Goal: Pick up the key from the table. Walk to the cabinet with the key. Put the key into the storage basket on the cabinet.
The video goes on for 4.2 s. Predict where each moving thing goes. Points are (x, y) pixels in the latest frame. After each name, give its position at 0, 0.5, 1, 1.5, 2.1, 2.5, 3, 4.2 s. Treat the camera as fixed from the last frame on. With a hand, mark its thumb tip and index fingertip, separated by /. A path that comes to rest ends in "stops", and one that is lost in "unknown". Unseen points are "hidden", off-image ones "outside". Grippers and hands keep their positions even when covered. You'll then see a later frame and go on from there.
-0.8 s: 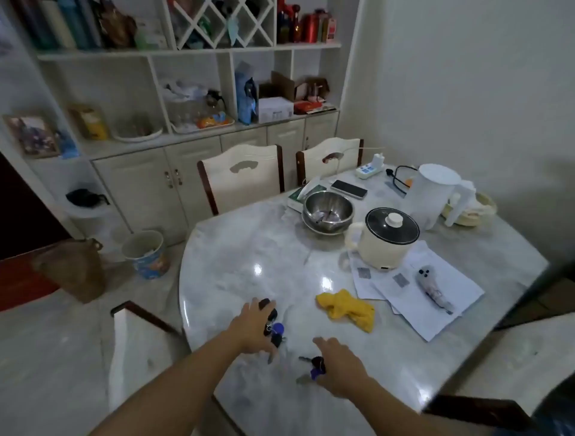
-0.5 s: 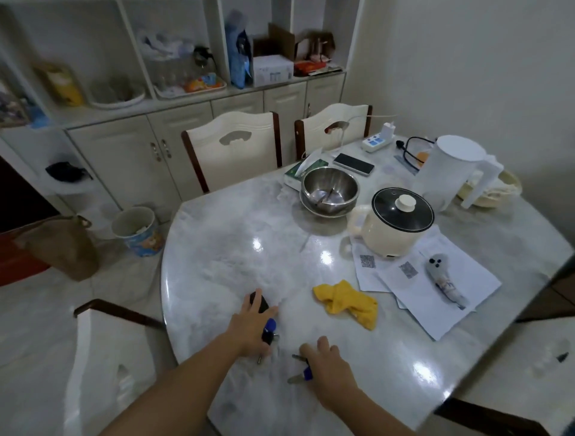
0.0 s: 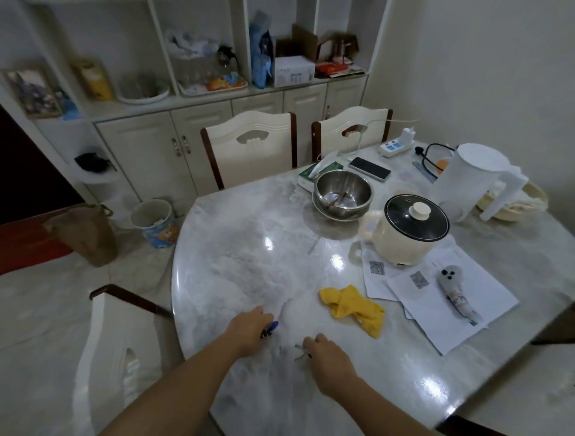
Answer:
key bunch with black fob and blue tag: (269, 329) (185, 293) outside outside outside outside outside hidden
small key bunch with blue tag: (304, 352) (232, 310) outside outside outside outside outside outside
left hand: (265, 332)/(262, 329) (175, 308)/(180, 305) outside outside outside outside outside outside
right hand: (314, 357)/(306, 348) (232, 302)/(235, 300) outside outside outside outside outside outside

